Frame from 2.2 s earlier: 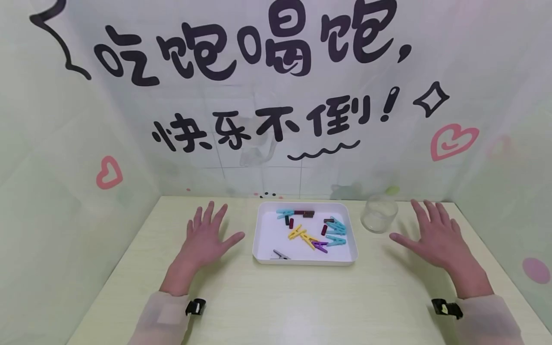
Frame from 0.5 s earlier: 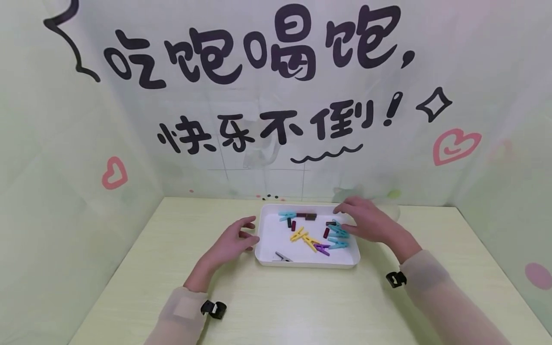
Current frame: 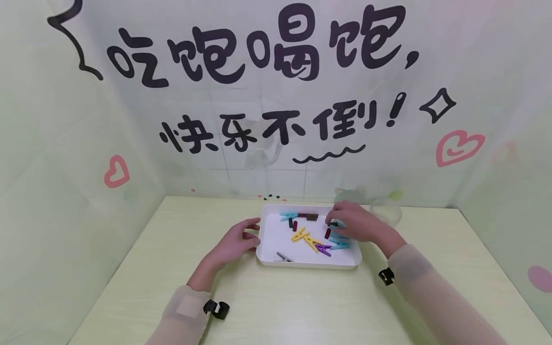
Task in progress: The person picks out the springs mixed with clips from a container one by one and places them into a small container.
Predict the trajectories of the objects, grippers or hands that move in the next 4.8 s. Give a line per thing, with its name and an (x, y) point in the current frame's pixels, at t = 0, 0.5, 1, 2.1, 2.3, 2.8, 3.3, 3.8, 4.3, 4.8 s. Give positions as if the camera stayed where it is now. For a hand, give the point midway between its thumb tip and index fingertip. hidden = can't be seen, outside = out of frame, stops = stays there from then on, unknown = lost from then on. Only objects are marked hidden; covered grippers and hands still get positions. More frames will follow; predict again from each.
dark red spring: (328, 233) (328, 233) (324, 230) (342, 212) (349, 207) (368, 202) (385, 204) (384, 210) (382, 223) (382, 223)
right hand: (322, 229) (318, 233) (315, 235) (334, 216) (342, 212) (361, 207) (377, 209) (378, 208) (370, 200) (354, 202)

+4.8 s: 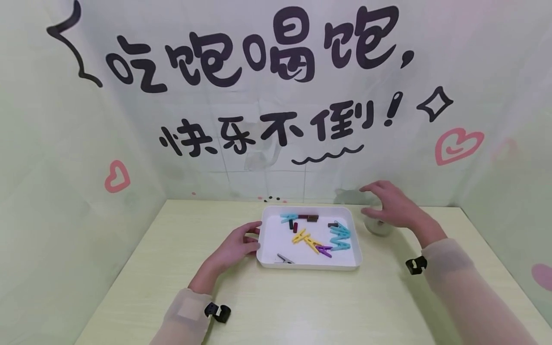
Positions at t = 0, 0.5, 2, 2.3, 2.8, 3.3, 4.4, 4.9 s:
brown spring: (333, 225) (333, 225) (328, 224) (329, 221) (333, 210) (350, 203) (382, 204) (384, 206)
right hand: (354, 202) (338, 210) (323, 226) (322, 224) (328, 213) (344, 206) (378, 209) (379, 211)

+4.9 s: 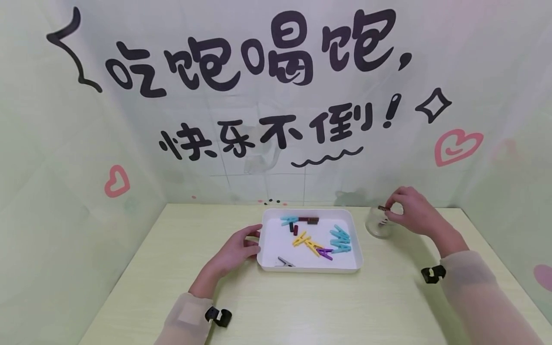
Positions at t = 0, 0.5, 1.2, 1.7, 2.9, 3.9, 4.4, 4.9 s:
brown spring: (384, 208) (381, 221) hidden hidden hidden hidden hidden hidden
brown spring: (312, 222) (312, 222) (312, 222) (312, 222) (312, 222) (312, 224) (314, 221) (321, 211)
right hand: (379, 213) (372, 205) (355, 201) (331, 207) (303, 224) (305, 228) (306, 225) (314, 215)

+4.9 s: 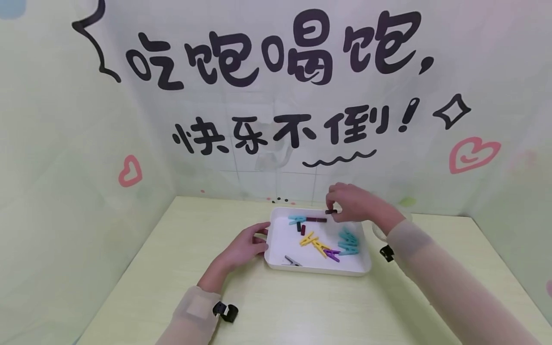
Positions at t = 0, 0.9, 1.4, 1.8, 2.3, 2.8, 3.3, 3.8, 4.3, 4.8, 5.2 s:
brown spring: (331, 212) (373, 206) (392, 207) (398, 210) (393, 233) hidden hidden hidden hidden hidden hidden
right hand: (324, 216) (367, 209) (385, 211) (391, 214) (378, 205) (358, 203) (334, 207) (318, 220) (313, 225) (318, 229) (319, 226)

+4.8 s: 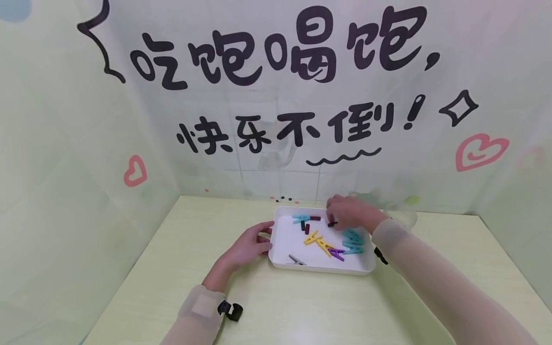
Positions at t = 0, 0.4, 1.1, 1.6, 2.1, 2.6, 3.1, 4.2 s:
brown spring: (332, 223) (332, 221) (341, 210) (355, 207) (376, 204) (395, 206) (403, 211) (394, 232)
right hand: (322, 228) (323, 225) (334, 215) (348, 210) (369, 208) (387, 209) (395, 215) (364, 202)

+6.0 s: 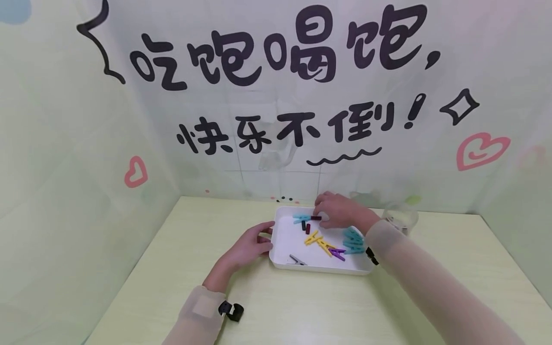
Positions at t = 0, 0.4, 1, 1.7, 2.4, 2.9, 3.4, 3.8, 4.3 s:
dark red spring: (316, 218) (321, 221) (325, 217) (342, 209) (363, 204) (379, 204) (395, 206) (402, 209) (396, 228)
right hand: (308, 222) (311, 226) (317, 221) (334, 212) (356, 207) (372, 208) (387, 210) (394, 213) (389, 204)

